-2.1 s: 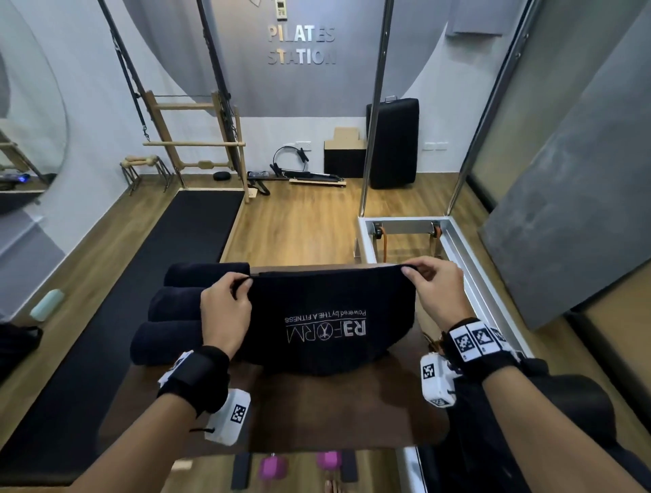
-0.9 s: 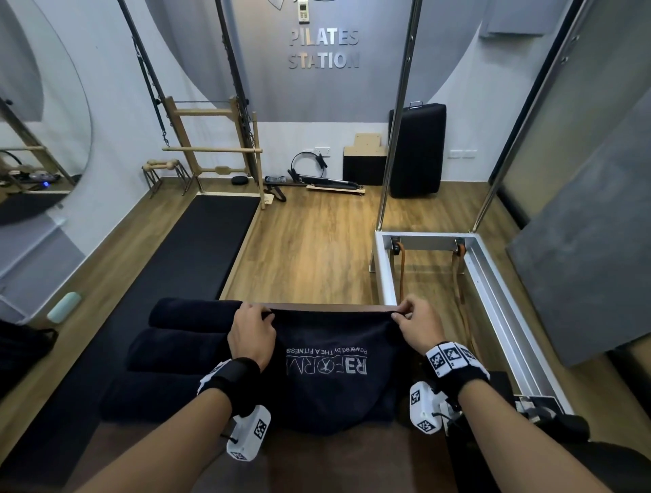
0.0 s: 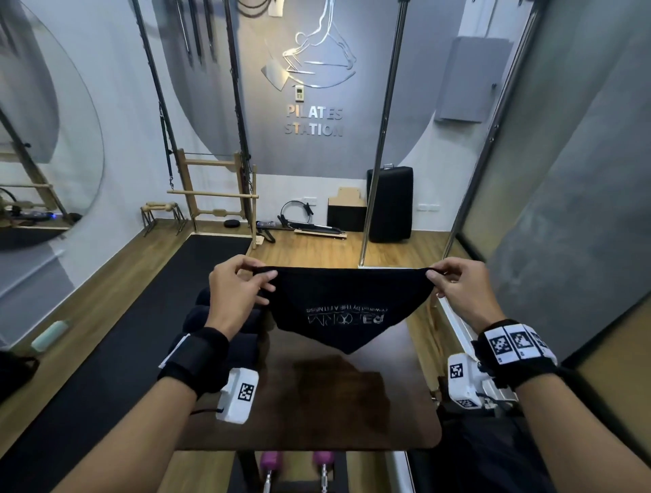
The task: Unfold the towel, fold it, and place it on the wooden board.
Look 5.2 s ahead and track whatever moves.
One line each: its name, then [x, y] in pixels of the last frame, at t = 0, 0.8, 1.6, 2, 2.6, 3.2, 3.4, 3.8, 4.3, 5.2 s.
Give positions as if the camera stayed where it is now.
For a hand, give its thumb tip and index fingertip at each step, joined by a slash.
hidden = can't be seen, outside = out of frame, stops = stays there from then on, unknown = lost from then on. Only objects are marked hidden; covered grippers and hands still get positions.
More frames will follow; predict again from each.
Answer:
dark navy towel with logo: [344, 303] [339, 325] [352, 348] [342, 352] [330, 343] [336, 371] [336, 371] [334, 375] [333, 372] [328, 371]
left hand: [271, 272]/[261, 268] [244, 272]/[242, 273] [244, 267]/[245, 271] [255, 262]/[257, 266] [254, 365]/[259, 379] [316, 347]/[309, 351] [342, 333]/[334, 322] [350, 357]/[339, 321] [350, 357]/[339, 320] [291, 460]/[300, 404]
right hand: [430, 275]/[430, 276] [439, 283]/[445, 286] [455, 266]/[456, 276] [438, 260]/[437, 267] [407, 375]/[406, 384] [400, 339]/[401, 345] [396, 322]/[393, 324] [382, 315]/[380, 313] [388, 309]/[393, 312] [374, 468]/[366, 411]

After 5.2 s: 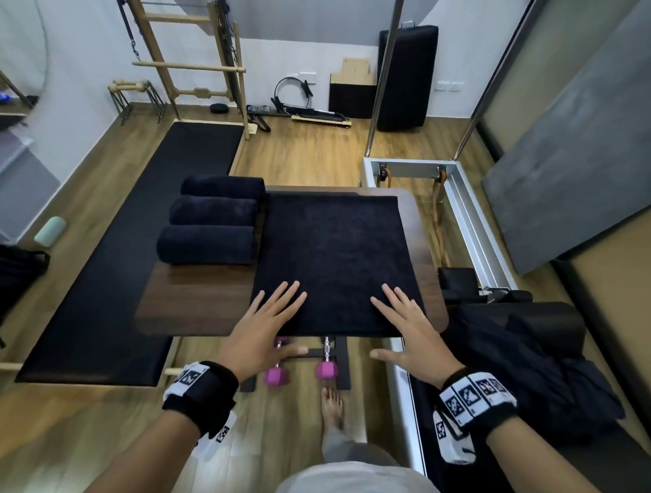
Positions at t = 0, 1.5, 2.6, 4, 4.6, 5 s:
dark navy towel with logo: [334, 262] [350, 265] [337, 264] stops
left hand: [297, 342]/[304, 294] [296, 211]/[293, 205] [346, 317]/[328, 276] [311, 305]/[301, 306] [317, 302]/[303, 299] [332, 313]/[321, 301]
right hand: [378, 348]/[373, 300] [416, 226]/[417, 222] [364, 325]/[359, 311] [375, 307]/[368, 306] [356, 320]/[352, 308] [355, 298]/[349, 296]

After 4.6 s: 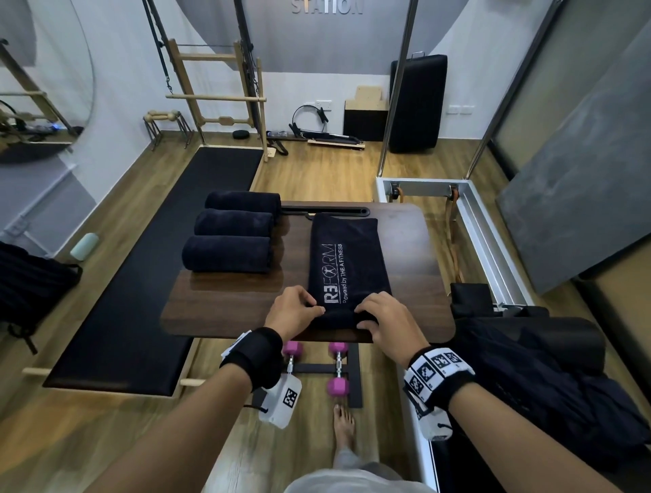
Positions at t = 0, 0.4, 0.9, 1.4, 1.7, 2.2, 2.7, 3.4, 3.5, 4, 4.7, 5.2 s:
dark navy towel with logo: [347, 272] [346, 270] [346, 264] [345, 257] [345, 251] [347, 244] [348, 234] [350, 227] [349, 228] [350, 238] [303, 291] [224, 282]
left hand: [324, 306]/[312, 302] [339, 315]/[329, 304] [325, 290]/[327, 291] [336, 288]/[332, 274] [323, 267]/[327, 269] [330, 253]/[326, 240] [329, 219]/[323, 226] [338, 206]/[318, 216] [338, 207]/[318, 217] [331, 218]/[325, 224] [289, 274]/[277, 280] [198, 272]/[190, 268]
right hand: [361, 323]/[358, 312] [361, 303]/[356, 301] [351, 305]/[352, 288] [351, 276]/[349, 271] [355, 285]/[350, 262] [361, 250]/[357, 246] [355, 240]/[350, 230] [365, 207]/[369, 221] [365, 206]/[370, 226] [371, 219]/[376, 238] [328, 272]/[340, 291] [253, 275]/[270, 266]

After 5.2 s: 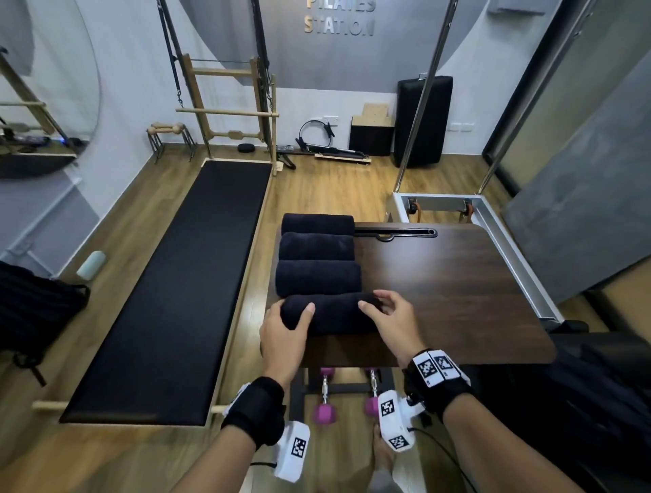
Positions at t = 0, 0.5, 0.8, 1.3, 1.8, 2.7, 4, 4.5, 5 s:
dark navy towel with logo: [331, 313] [321, 309] [319, 311] [319, 309] [324, 310] [320, 309] [298, 294] stops
dark navy towel with logo: [597, 385] [597, 385] [597, 385] [597, 385] [597, 385] [597, 385] [597, 385] [622, 401] [650, 402]
left hand: [310, 305]/[292, 299] [281, 291]/[283, 306] [276, 297]/[279, 311] [280, 294]/[279, 305] [291, 301]/[281, 305] [288, 302]/[276, 301] outside outside outside
right hand: [361, 305]/[371, 295] [357, 297]/[354, 311] [354, 297]/[353, 312] [354, 296]/[356, 304] [360, 308]/[363, 308] [361, 308]/[364, 309] outside/[650, 431] outside outside

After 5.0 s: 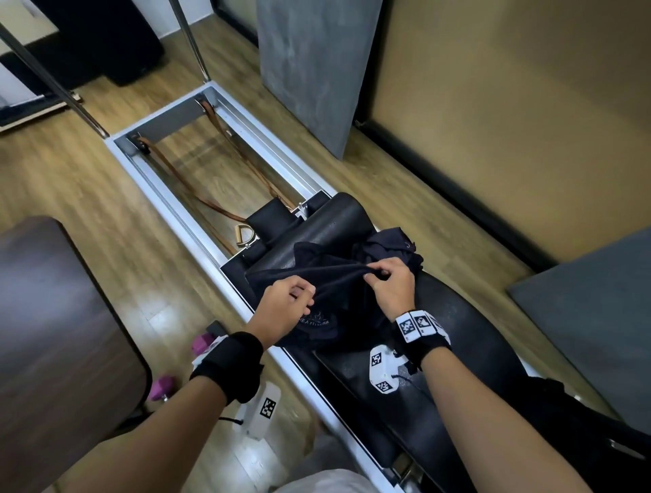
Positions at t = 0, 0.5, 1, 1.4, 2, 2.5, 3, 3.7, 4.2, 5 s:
dark navy towel with logo: [334, 290] [308, 341] outside outside outside outside hidden outside outside outside
left hand: [311, 288]/[315, 293] [330, 318]/[313, 271] outside unknown
right hand: [367, 275]/[368, 267] [322, 265]/[323, 257] outside outside outside outside unknown

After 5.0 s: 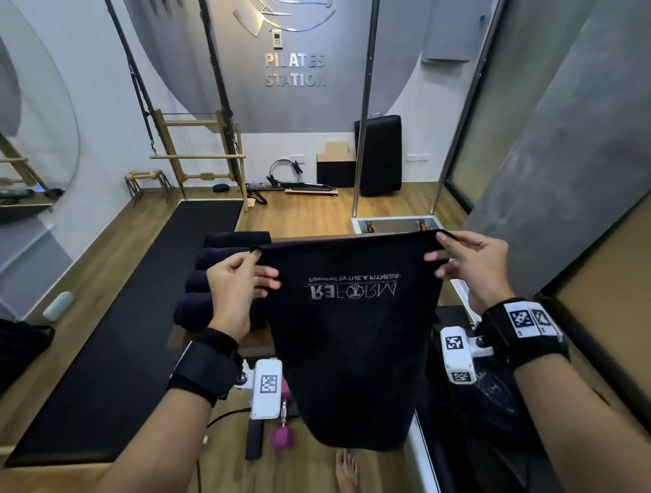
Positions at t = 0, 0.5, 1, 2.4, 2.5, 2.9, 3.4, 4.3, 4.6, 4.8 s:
dark navy towel with logo: [351, 335] [343, 292] [343, 302] [343, 302] [343, 296] [341, 303] [339, 302] [342, 295] stops
left hand: [257, 249]/[264, 260] [274, 236]/[278, 240] [283, 242]/[273, 239] [308, 289]/[305, 293] [312, 267]/[310, 271] [321, 244]/[321, 245] [302, 299]/[298, 300] [327, 352]/[315, 338] [308, 354]/[308, 344] [294, 330]/[297, 327]
right hand: [436, 232]/[438, 235] [391, 225]/[392, 232] [382, 237]/[388, 232] [389, 298]/[391, 301] [379, 277]/[381, 279] [357, 244]/[356, 244] [384, 298]/[391, 296] [396, 337]/[396, 330] [395, 353]/[393, 335] [401, 347]/[396, 338]

